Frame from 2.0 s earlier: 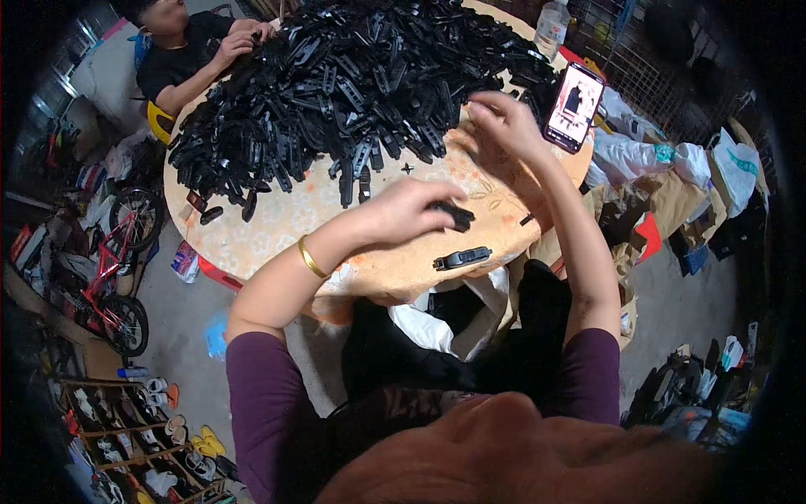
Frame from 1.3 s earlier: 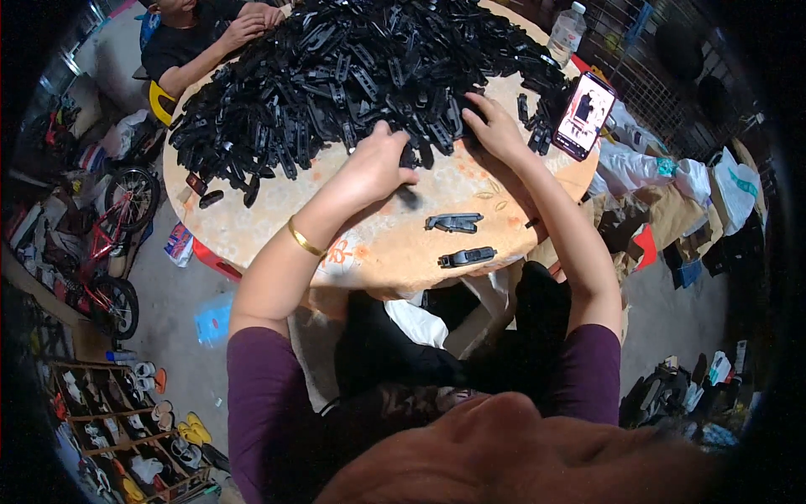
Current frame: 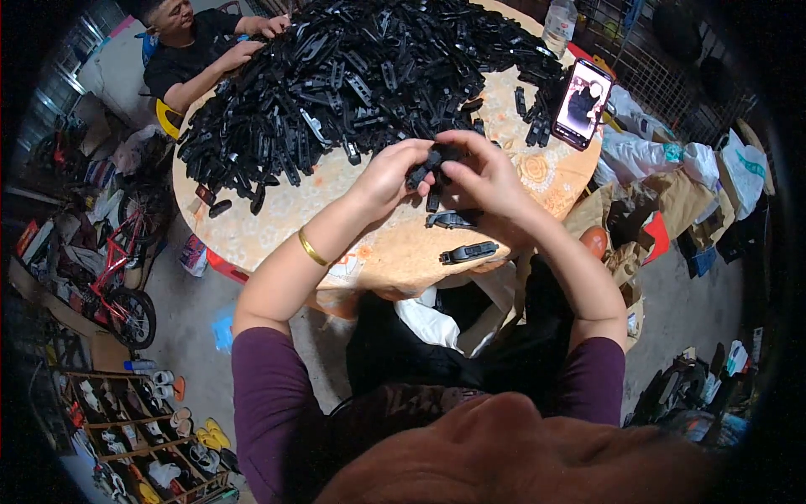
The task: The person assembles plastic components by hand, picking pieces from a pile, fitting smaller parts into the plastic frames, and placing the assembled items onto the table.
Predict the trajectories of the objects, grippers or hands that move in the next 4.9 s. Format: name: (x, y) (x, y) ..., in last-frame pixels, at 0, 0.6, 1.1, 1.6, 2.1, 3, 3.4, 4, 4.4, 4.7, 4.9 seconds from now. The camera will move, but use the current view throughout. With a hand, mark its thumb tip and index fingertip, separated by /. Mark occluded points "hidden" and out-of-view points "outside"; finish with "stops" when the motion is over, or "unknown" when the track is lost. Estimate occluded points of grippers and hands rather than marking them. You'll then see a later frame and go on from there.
black plastic frame with metal insert: (452, 219) (452, 219) (452, 219) (452, 219) (452, 219) (452, 219) (465, 248) hidden hidden hidden hidden
black plastic frame: (426, 165) (438, 153) (454, 171) (456, 227) (459, 225) (459, 225) (460, 237) hidden hidden hidden hidden
black plastic frame with metal insert: hidden hidden hidden (405, 155) (434, 149) (438, 158) (450, 223) (466, 252) stops
small black plastic insert: hidden hidden hidden hidden (378, 232) (379, 250) (390, 240) (463, 175) (456, 190) (452, 151) hidden
black plastic frame with metal insert: hidden hidden hidden hidden hidden hidden hidden hidden hidden (419, 146) (442, 161)
left hand: (423, 148)/(435, 152) (439, 162)/(443, 142) (431, 164)/(438, 143) (408, 163)/(386, 154) (423, 152)/(429, 142) (433, 174)/(441, 136) (384, 260)/(399, 228) (439, 152)/(442, 138) (421, 155)/(436, 138) (435, 155)/(430, 139) (435, 165)/(441, 148)
right hand: (444, 167)/(437, 143) (448, 163)/(455, 139) (459, 183)/(458, 165) (425, 207)/(430, 179) (451, 160)/(447, 138) (456, 173)/(452, 153) (468, 227)/(457, 215) (460, 188)/(463, 172) (462, 197)/(467, 191) (456, 173)/(456, 160) (458, 168)/(452, 154)

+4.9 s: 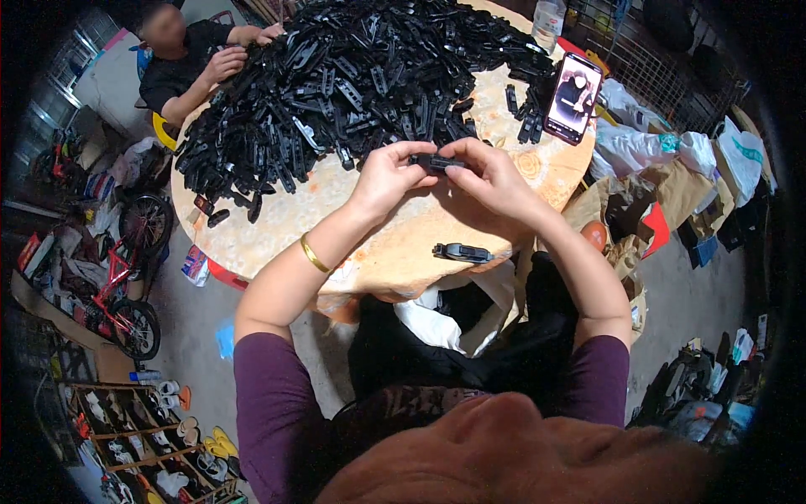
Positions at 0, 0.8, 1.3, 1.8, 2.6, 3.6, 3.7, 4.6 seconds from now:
black plastic frame with metal insert: (435, 163) (442, 171) (456, 232) stops
black plastic frame: hidden hidden hidden (423, 147) (432, 167) (450, 217) stops
left hand: (429, 167)/(434, 149) (439, 180)/(444, 158) (448, 196)/(455, 178) (414, 157)/(417, 143) (441, 174)/(447, 164) (451, 183)/(441, 149) (437, 180)/(431, 150) (404, 154)/(405, 139)
right hand: (451, 169)/(445, 155) (449, 187)/(452, 165) (486, 149)/(496, 142) (474, 156)/(470, 130) (445, 183)/(443, 160) (444, 158)/(446, 138) (444, 166)/(444, 145) (445, 124)/(453, 115)

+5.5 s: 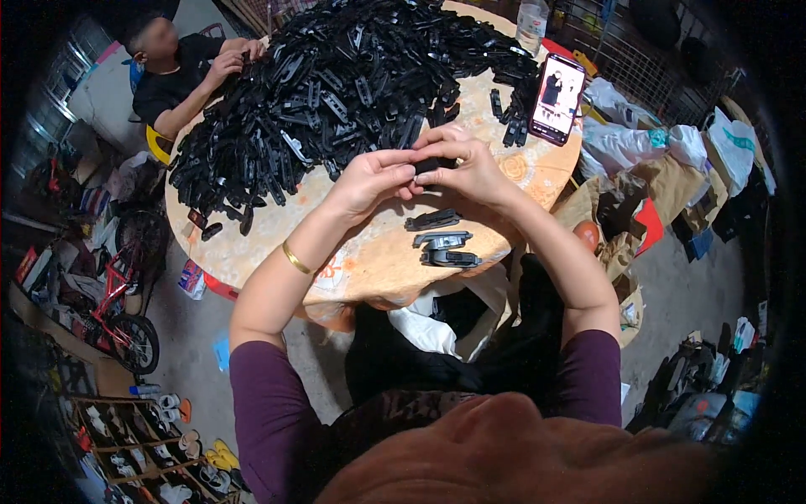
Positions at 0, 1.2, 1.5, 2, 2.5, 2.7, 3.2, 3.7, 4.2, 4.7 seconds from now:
black plastic frame: (431, 164) (431, 215) stops
black plastic frame: hidden (430, 152) (412, 164) (406, 161) (420, 161) (427, 166) (455, 205) stops
black plastic frame: hidden hidden hidden hidden hidden hidden (430, 174) (415, 160) (418, 164) (413, 166)
left hand: (411, 169)/(421, 154) (433, 182)/(426, 169) (413, 173)/(401, 154) (419, 173)/(413, 148) (415, 168)/(417, 142) (420, 174)/(425, 148) (419, 176)/(418, 167) (405, 155)/(410, 162) (409, 162)/(417, 166) (412, 184)/(417, 168)
right hand: (423, 180)/(416, 156) (454, 153)/(452, 140) (467, 143)/(463, 132) (423, 159)/(415, 153) (430, 179)/(425, 154) (440, 177)/(438, 162) (458, 130)/(455, 121) (456, 133)/(459, 125) (424, 178)/(421, 161) (428, 184)/(421, 161)

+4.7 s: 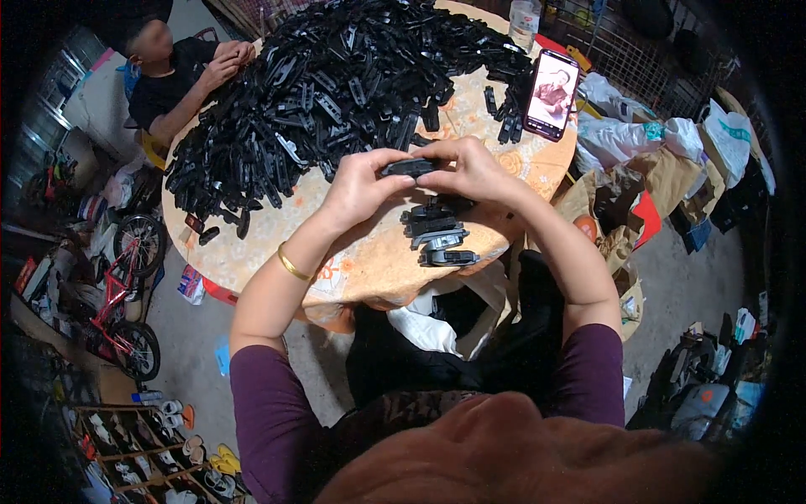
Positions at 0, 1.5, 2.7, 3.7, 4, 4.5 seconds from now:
black plastic frame: (409, 166) (418, 203) stops
black plastic frame: hidden (393, 157) (411, 145) (429, 194) stops
black plastic frame: hidden hidden hidden (402, 146) (411, 151) (416, 168)
left hand: (409, 184)/(413, 168) (386, 142)/(401, 142) (398, 155)/(393, 133) (398, 151)/(399, 146) (406, 180)/(424, 161) (410, 174)/(416, 164)
right hand: (425, 184)/(416, 161) (410, 144)/(404, 143) (408, 158)/(409, 124) (432, 156)/(435, 155) (439, 129)/(438, 123) (440, 126)/(434, 119)

